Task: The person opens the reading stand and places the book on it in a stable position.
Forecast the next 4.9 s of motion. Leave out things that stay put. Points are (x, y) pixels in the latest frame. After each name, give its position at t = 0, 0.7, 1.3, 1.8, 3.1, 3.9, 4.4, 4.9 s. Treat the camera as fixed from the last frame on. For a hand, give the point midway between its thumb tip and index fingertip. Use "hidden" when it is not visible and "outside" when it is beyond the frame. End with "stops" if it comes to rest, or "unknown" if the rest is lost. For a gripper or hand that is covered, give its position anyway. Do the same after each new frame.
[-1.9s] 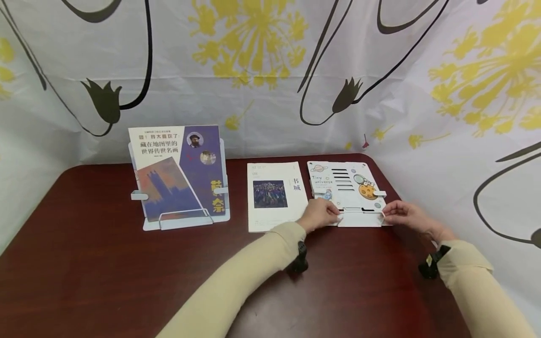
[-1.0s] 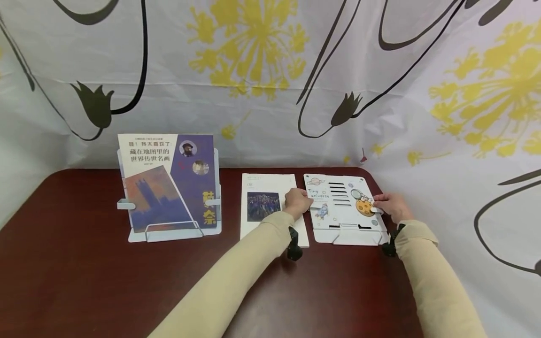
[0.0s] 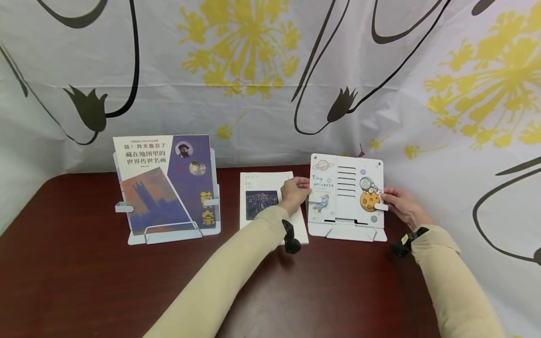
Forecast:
white reading stand with astronaut cartoon: (346, 192) (352, 190) (359, 196) (362, 207) (343, 212) (330, 213) (325, 213) (324, 212)
left hand: (316, 186) (324, 154) (386, 165) (397, 179) (378, 199) (354, 195) (345, 195) (345, 195)
right hand: (385, 194) (395, 201) (402, 212) (404, 230) (356, 250) (355, 229) (337, 231) (333, 226)

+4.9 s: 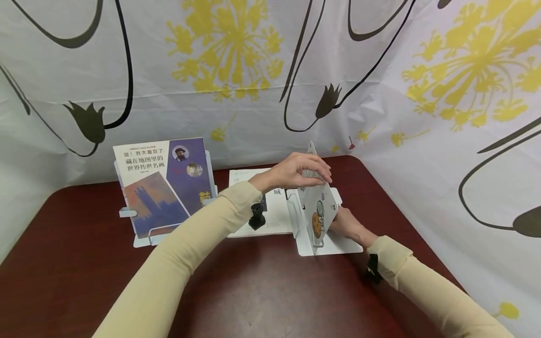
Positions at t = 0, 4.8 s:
white reading stand with astronaut cartoon: (316, 203) (331, 207)
left hand: (332, 184) (365, 191)
right hand: (327, 216) (348, 211)

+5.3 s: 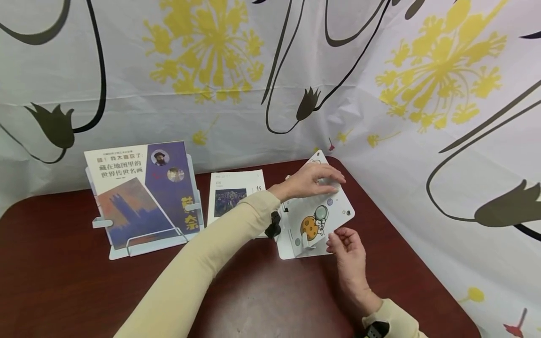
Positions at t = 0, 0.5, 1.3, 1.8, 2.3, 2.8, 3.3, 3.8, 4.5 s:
white reading stand with astronaut cartoon: (316, 207) (316, 203) (324, 191) (317, 185) (315, 182) stops
left hand: (345, 185) (304, 168) (292, 174) (286, 181) (286, 183) (286, 184) (255, 179) (219, 187) (221, 188)
right hand: (339, 232) (331, 235) (365, 204) (360, 185) (356, 177) (354, 174) (355, 173) (275, 203) (274, 204)

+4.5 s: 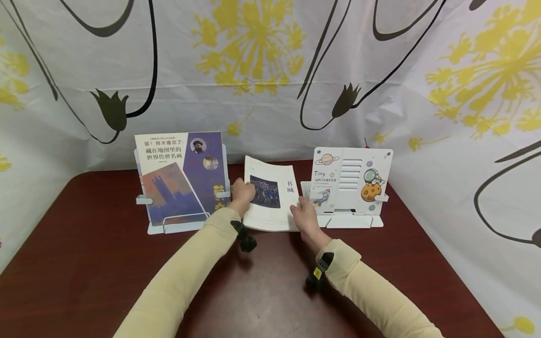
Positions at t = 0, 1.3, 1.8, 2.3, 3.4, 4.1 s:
white book with dark blue cover picture: (271, 195) (262, 198) (304, 186) (352, 154) (365, 151) hidden
left hand: (250, 180) (234, 188) (275, 181) (320, 154) (335, 153) unknown
right hand: (301, 201) (302, 191) (344, 180) (392, 152) (398, 151) unknown

